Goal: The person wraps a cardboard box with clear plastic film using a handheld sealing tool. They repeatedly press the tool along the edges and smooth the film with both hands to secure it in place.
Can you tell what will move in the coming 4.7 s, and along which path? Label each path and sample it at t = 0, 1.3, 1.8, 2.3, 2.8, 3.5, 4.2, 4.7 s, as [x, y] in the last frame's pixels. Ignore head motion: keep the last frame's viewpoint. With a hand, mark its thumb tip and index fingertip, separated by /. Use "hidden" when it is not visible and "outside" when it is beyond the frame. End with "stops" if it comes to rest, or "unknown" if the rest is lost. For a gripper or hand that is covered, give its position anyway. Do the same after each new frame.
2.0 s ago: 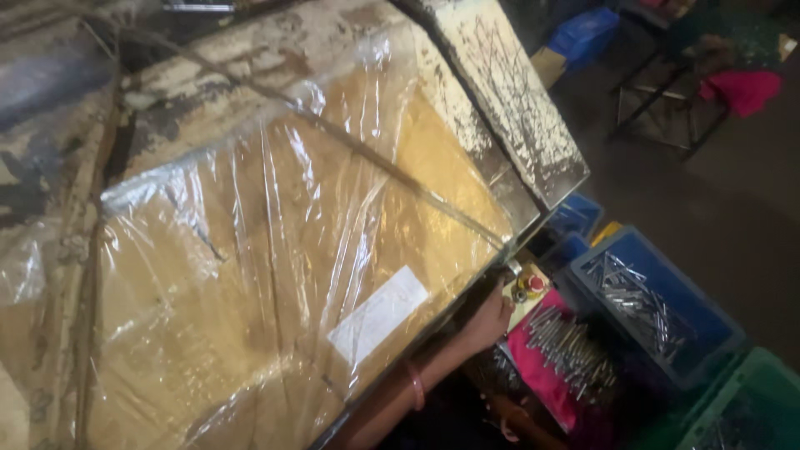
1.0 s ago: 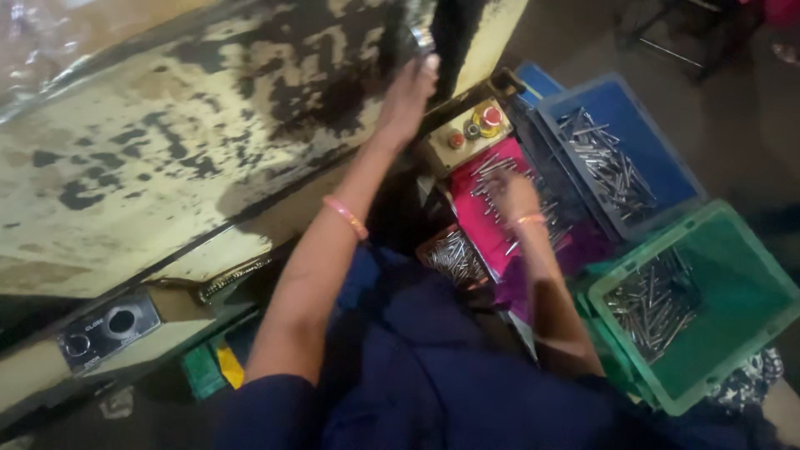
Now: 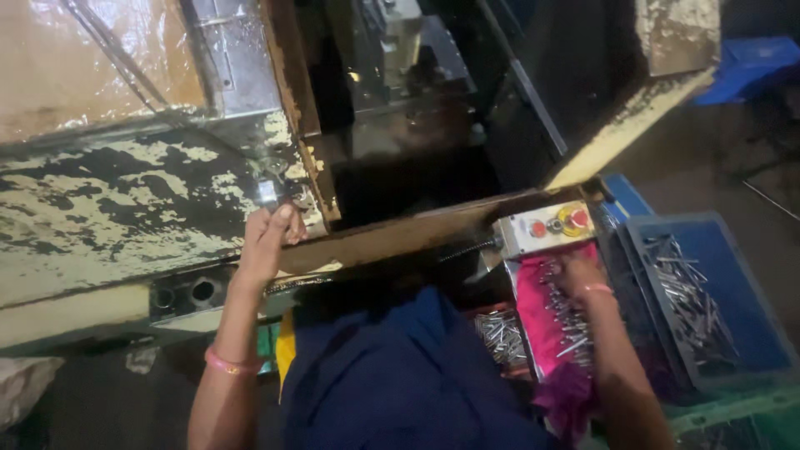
sliding machine door with plastic-covered cardboard top: [112, 138] [41, 145] [85, 153] outside outside outside outside [60, 172]
slim steel pin: hidden [453, 108] [430, 151] [381, 133] [331, 51] hidden hidden hidden
machined steel pin: hidden hidden hidden hidden [301, 8] [327, 27] hidden hidden
left hand: [287, 207]/[293, 235] [212, 271]/[233, 275] [191, 233]/[211, 250] [230, 230]/[243, 242] [250, 237]/[259, 240] [250, 242]/[259, 244] [247, 257]/[252, 261] [264, 245]/[251, 240]
right hand: [552, 274]/[556, 258] [478, 114]/[470, 104] [458, 128]/[445, 129] [399, 116]/[391, 117] [325, 45]/[328, 41] [351, 3]/outside [291, 4]/[289, 14] [265, 13]/[271, 29]

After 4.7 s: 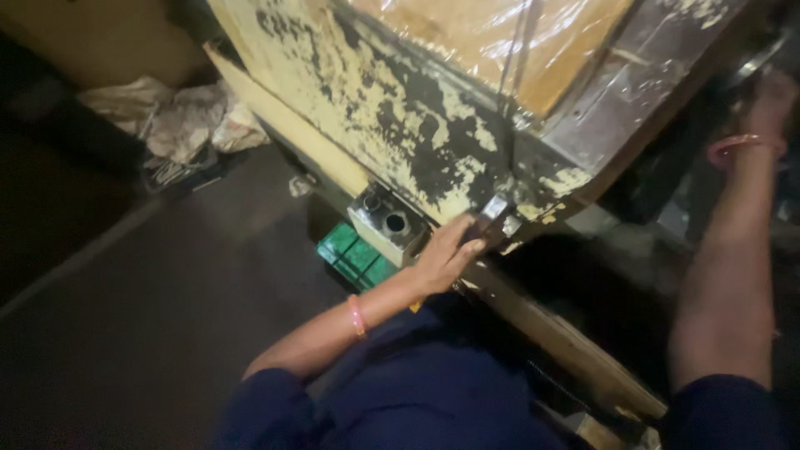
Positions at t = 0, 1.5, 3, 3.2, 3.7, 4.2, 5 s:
sliding machine door with plastic-covered cardboard top: [438, 56] outside [476, 116] [518, 165] [588, 227] [608, 214] [681, 284]
black rotary clamp knob: [372, 202] [347, 201] [425, 314] stops
left hand: [478, 244]/[473, 227] [342, 207]/[337, 208] [511, 297]/[481, 236] [564, 369]/[567, 308] [692, 434]/[724, 409] outside [579, 272]/[611, 225]
right hand: [704, 58]/[687, 75] [729, 54]/[710, 82] outside outside outside outside outside

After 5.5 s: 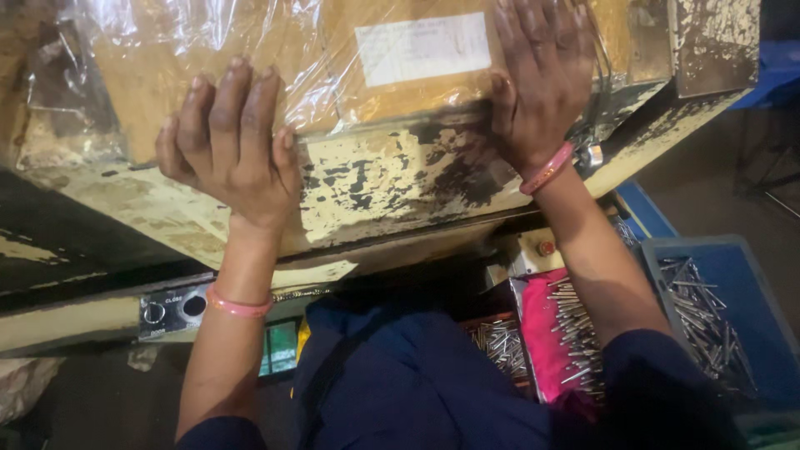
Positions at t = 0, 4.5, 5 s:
left hand: [282, 126]/[268, 73] [238, 136]/[241, 125] [259, 150]/[269, 134]
right hand: [504, 72]/[501, 10] [565, 171]/[571, 165] [743, 360]/[748, 360]

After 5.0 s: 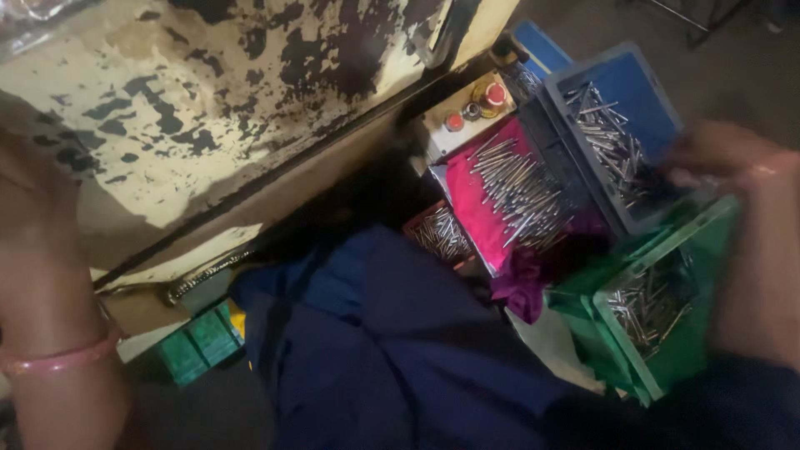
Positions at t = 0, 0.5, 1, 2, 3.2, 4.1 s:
sliding machine door with plastic-covered cardboard top: [212, 81] [212, 81] [212, 81] [184, 18] outside outside
slim steel pin: hidden hidden hidden [604, 92] [451, 107] outside
left hand: [4, 101]/[21, 77] [2, 118]/outside [19, 97]/outside [474, 44]/[460, 18] [279, 88]/[301, 108] [187, 175]/[210, 184]
right hand: [654, 185]/[659, 184] [688, 300]/[686, 286] [691, 301]/[689, 289] [634, 77]/[627, 73] [445, 97]/[437, 102] outside

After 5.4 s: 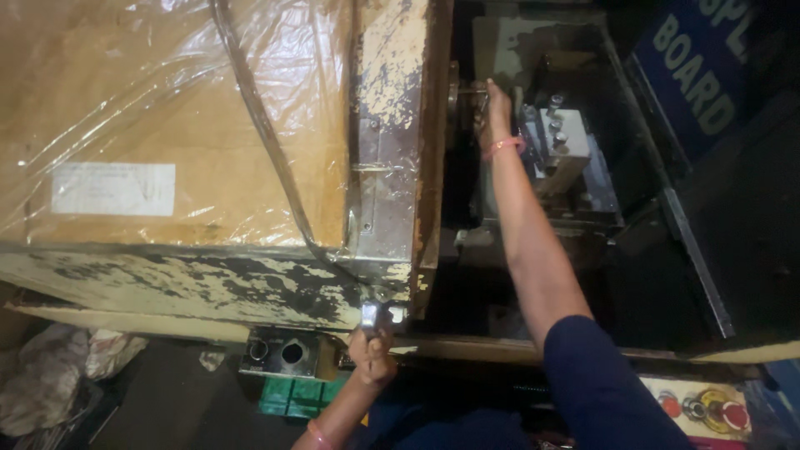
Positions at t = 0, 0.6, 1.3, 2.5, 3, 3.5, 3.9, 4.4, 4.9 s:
sliding machine door with plastic-covered cardboard top: [138, 206] [96, 253] [142, 236] [142, 236] [142, 236] [201, 251] [300, 254] [351, 251] [423, 249]
left hand: [376, 337]/[386, 334] [381, 350]/[388, 352] [244, 373]/[245, 373] [253, 349]/[256, 367] [262, 359]/[244, 357] [386, 345]/[365, 311] [368, 332]/[311, 304] [416, 342]/[358, 305] [571, 346]/[568, 312]
right hand: [489, 80]/[474, 87] [491, 84]/[491, 77] [480, 83]/[465, 85] [457, 84]/[436, 91] [472, 87]/[455, 94] [474, 216]/[475, 211] [610, 329]/[611, 325] [751, 422]/[763, 422] [716, 445]/[709, 410]

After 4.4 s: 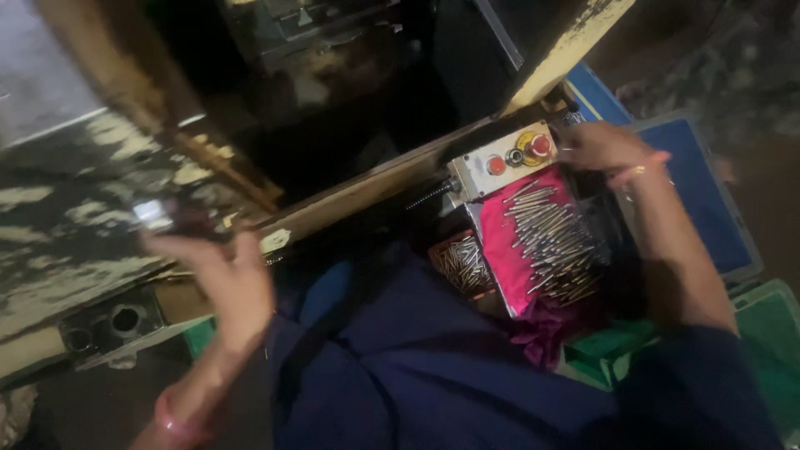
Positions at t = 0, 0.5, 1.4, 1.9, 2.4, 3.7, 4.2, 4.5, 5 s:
sliding machine door with plastic-covered cardboard top: [81, 162] [172, 120] [267, 56] [198, 34] stops
left hand: [249, 231]/[153, 224] [394, 159]/[376, 126] [459, 113]/[465, 86] [37, 39]/outside [65, 55]/[33, 5] [119, 97]/[85, 43] [126, 101]/[81, 41] stops
right hand: [561, 158]/[570, 154] [542, 188]/[534, 165] [497, 200]/[486, 167] outside outside outside outside outside outside

